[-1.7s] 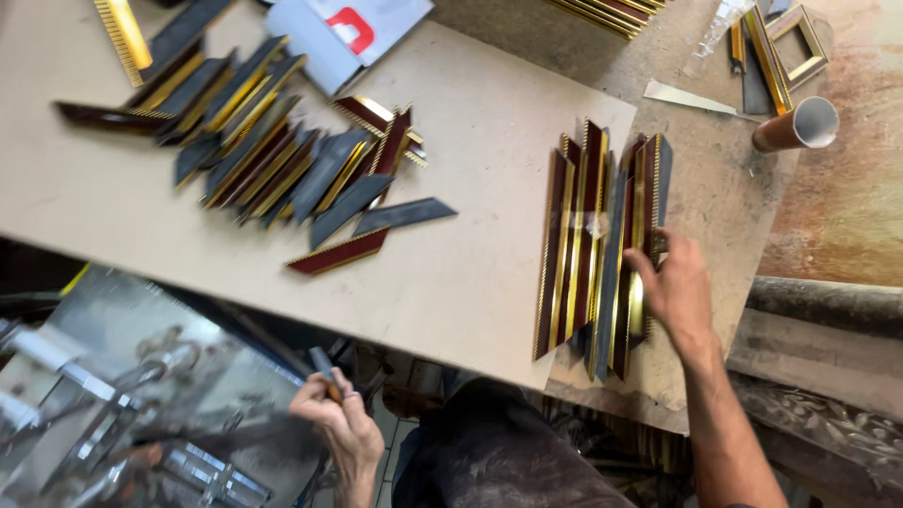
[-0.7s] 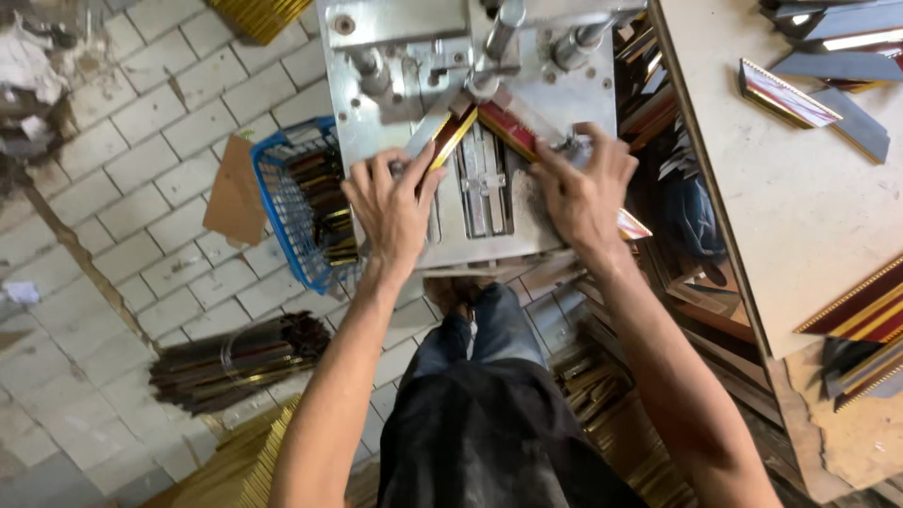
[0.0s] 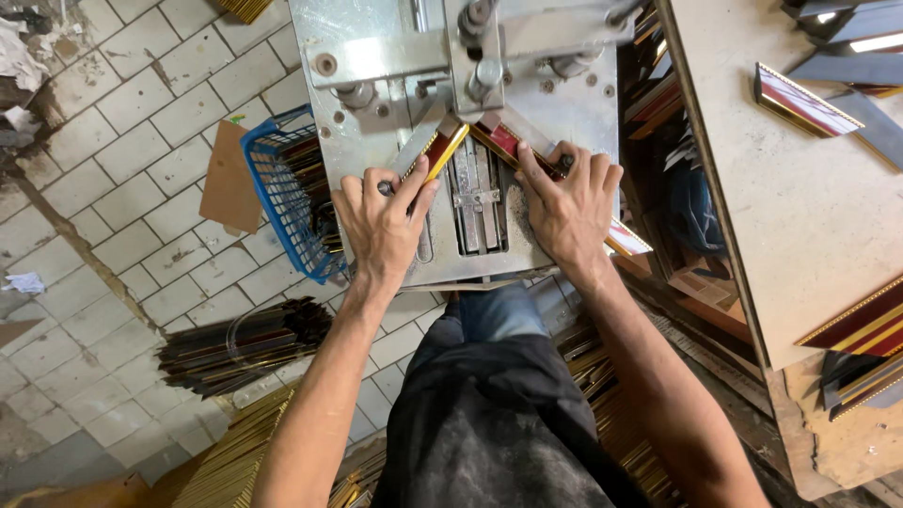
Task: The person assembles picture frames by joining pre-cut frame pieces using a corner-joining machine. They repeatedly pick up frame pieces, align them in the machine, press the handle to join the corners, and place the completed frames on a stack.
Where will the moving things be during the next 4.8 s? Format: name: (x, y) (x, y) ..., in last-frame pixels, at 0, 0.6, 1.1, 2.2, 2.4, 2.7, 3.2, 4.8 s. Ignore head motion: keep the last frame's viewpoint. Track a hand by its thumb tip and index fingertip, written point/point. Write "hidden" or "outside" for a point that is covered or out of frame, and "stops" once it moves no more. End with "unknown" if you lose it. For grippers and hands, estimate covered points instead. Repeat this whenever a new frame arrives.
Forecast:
short red and gold frame piece: (437, 152) (492, 259) outside hidden hidden hidden hidden hidden
long red and gold frame piece: (562, 188) (567, 261) (865, 202) (865, 202) (865, 202) (865, 202) (865, 202) hidden
short red and gold frame piece: (806, 103) (806, 103) (803, 138) (452, 177) (457, 148) (461, 148) (457, 150) (380, 396)
long red and gold frame piece: outside outside outside (588, 204) (570, 175) (571, 183) (573, 186) (377, 261)
left hand: (438, 185)/(426, 159) (457, 279)/(449, 255) (704, 161)/(734, 111) (438, 196)/(439, 173) (449, 183)/(439, 151) (450, 186)/(442, 158) (449, 184)/(439, 161) (404, 273)/(389, 241)
right hand: (523, 173)/(521, 141) (615, 277)/(602, 258) outside (558, 207)/(564, 182) (544, 178)/(545, 151) (539, 175)/(537, 142) (531, 169)/(535, 144) unknown

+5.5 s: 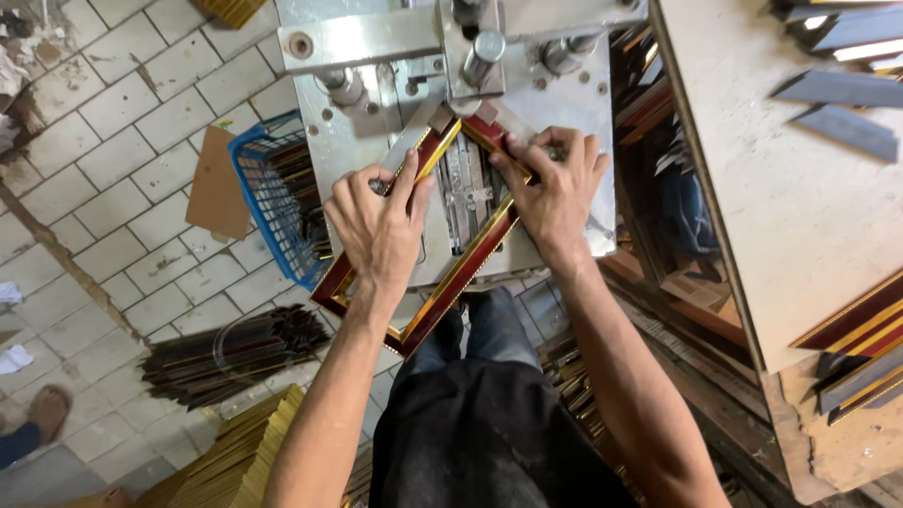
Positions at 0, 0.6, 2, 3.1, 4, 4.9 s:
short red and gold frame piece: (497, 148) (495, 157) (359, 344) (359, 327) hidden hidden
long red and gold frame piece: (466, 268) (463, 272) (379, 242) (385, 213) (391, 224) hidden
short red and gold frame piece: (360, 322) (359, 328) (500, 163) (494, 151) (491, 171) hidden
long red and gold frame piece: (388, 212) (388, 214) (470, 283) (460, 270) (445, 288) hidden
short red and gold frame piece: (847, 131) (847, 131) (847, 131) (847, 131) (847, 131) (732, 156)
left hand: (430, 186)/(413, 156) (431, 188)/(414, 167) (466, 162)/(438, 135) (423, 184)/(407, 165) (364, 256)/(328, 244) (711, 163)/(699, 151)
right hand: (493, 161)/(512, 143) (492, 161)/(526, 160) (512, 197)/(522, 151) (494, 163)/(513, 152) (484, 316)/(476, 278) outside

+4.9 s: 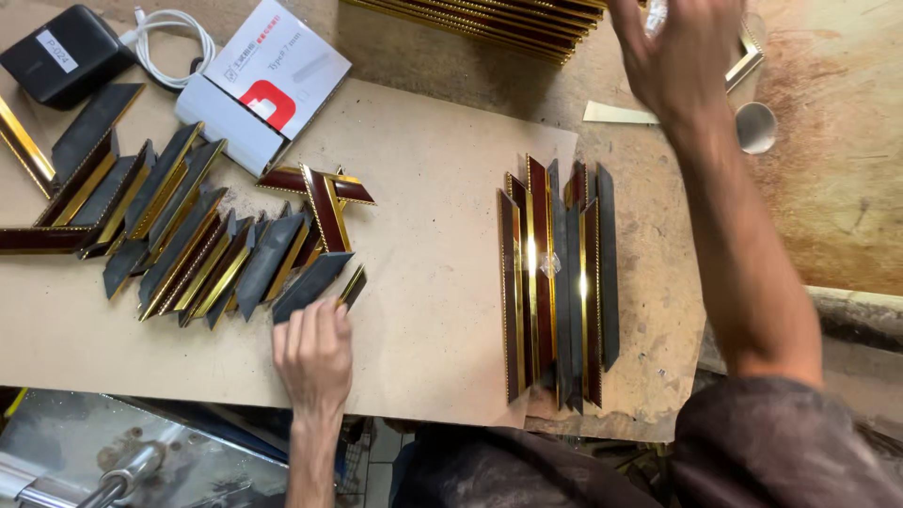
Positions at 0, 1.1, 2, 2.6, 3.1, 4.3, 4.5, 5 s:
short red and gold frame piece: (347, 292) outside outside outside (235, 347) (328, 156) stops
long red and gold frame piece: (608, 265) (288, 480) (246, 472) (249, 459) (366, 338) (397, 310) stops
short red and gold frame piece: (310, 285) (310, 285) (310, 285) (310, 285) (310, 285) outside outside outside
long red and gold frame piece: hidden hidden hidden hidden hidden (406, 416) (279, 485) (246, 456)
left hand: (343, 309)/(334, 301) outside outside outside outside outside outside outside
right hand: (635, 37)/(650, 33) (305, 476)/(270, 476) (230, 475)/(223, 465) (244, 470)/(222, 454) (431, 354)/(415, 344) (390, 422)/(359, 413) (274, 495)/(232, 495) (227, 471)/(200, 465)

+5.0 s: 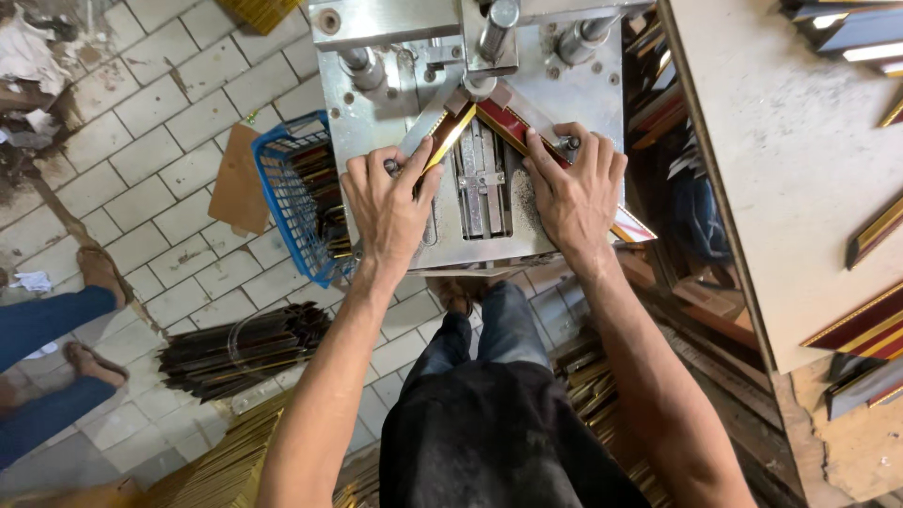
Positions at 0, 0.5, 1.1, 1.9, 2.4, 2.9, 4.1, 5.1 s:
short red and gold frame piece: outside outside outside outside outside (528, 149) (515, 131) (330, 273)
long red and gold frame piece: (875, 231) (875, 231) (875, 231) outside (779, 208) (487, 275) (476, 251) (388, 172)
short red and gold frame piece: (443, 138) (445, 137) (447, 155) (486, 317) (525, 299) (330, 376) (370, 305) (499, 158)
long red and gold frame piece: (564, 169) (564, 174) (553, 167) (546, 275) (655, 274) (396, 293) (403, 190) (458, 251)
left hand: (440, 172)/(429, 142) (445, 172)/(431, 145) (437, 183)/(429, 162) (536, 262)/(544, 246) (634, 261)/(647, 228) (405, 294)/(390, 271) (450, 163)/(435, 141) (363, 317)/(375, 300)
right hand: (530, 163)/(532, 134) (531, 163)/(534, 136) (540, 192)/(563, 141) (869, 209)/outside (677, 243)/(676, 220) (526, 173)/(556, 145) (514, 148)/(530, 132) (541, 145)/(564, 97)

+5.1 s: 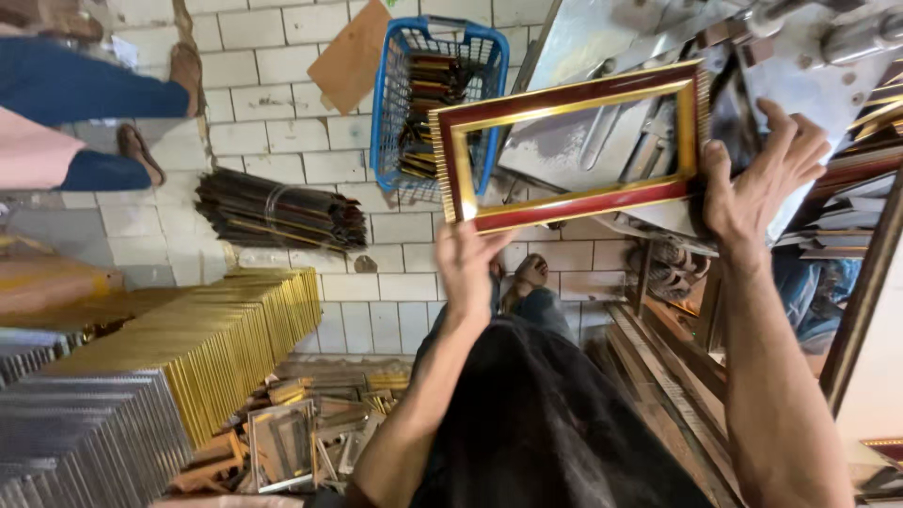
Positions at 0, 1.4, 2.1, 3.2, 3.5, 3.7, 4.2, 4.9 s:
short red and gold frame piece: (453, 167) (524, 196) (535, 188) hidden hidden hidden hidden hidden
long red and gold frame piece: (567, 96) (605, 110) (607, 105) hidden hidden hidden hidden hidden
long red and gold frame piece: (581, 206) (603, 217) (607, 214) hidden hidden hidden hidden hidden
short red and gold frame piece: outside outside outside outside outside outside (855, 265) (652, 82)
long red and gold frame piece: hidden hidden hidden outside outside outside outside (750, 221)
left hand: (468, 220)/(480, 213) (616, 127)/(623, 92) (622, 119)/(619, 94) outside outside outside (795, 264)/(822, 240) (623, 118)/(626, 88)
right hand: (715, 145)/(764, 110) (692, 142)/(716, 134) (692, 139)/(721, 144) outside outside outside outside (706, 205)/(732, 175)

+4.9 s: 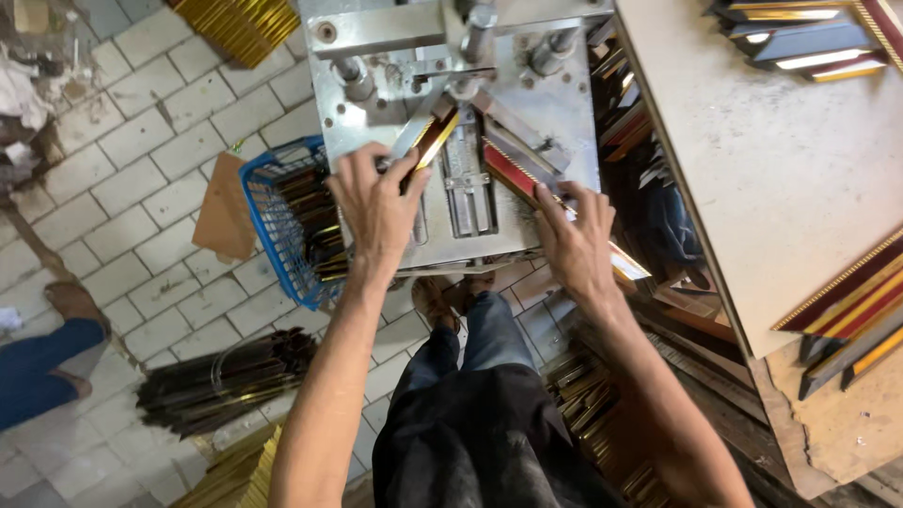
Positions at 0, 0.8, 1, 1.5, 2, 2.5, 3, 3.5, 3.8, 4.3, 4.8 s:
short red and gold frame piece: (427, 145) (431, 148) (430, 156) (427, 176) (856, 80) outside outside outside hidden hidden hidden
long red and gold frame piece: (564, 209) (544, 178) (545, 181) (536, 191) (851, 203) (840, 215) stops
short red and gold frame piece: hidden hidden hidden hidden hidden (709, 76) (657, 158) (429, 174) (432, 142) stops
long red and gold frame piece: outside outside outside outside outside (850, 339) outside (566, 209) (546, 168) stops
left hand: (428, 179)/(412, 159) (429, 184)/(419, 159) (428, 185)/(418, 161) (422, 202)/(412, 188) (580, 222)/(584, 201) (723, 119)/(735, 83) (663, 194)/(637, 156) (421, 202)/(417, 178) (435, 175)/(420, 147) (434, 180)/(424, 154) (439, 171)/(428, 149)
right hand: (533, 209)/(534, 178) (507, 171)/(506, 140) (504, 175)/(506, 144) (529, 226)/(535, 182) (811, 247)/(834, 231) (829, 332)/(859, 325) (897, 296)/outside (533, 222)/(532, 186) (516, 167)/(512, 134) (511, 166)/(509, 136) (507, 160)/(514, 147)

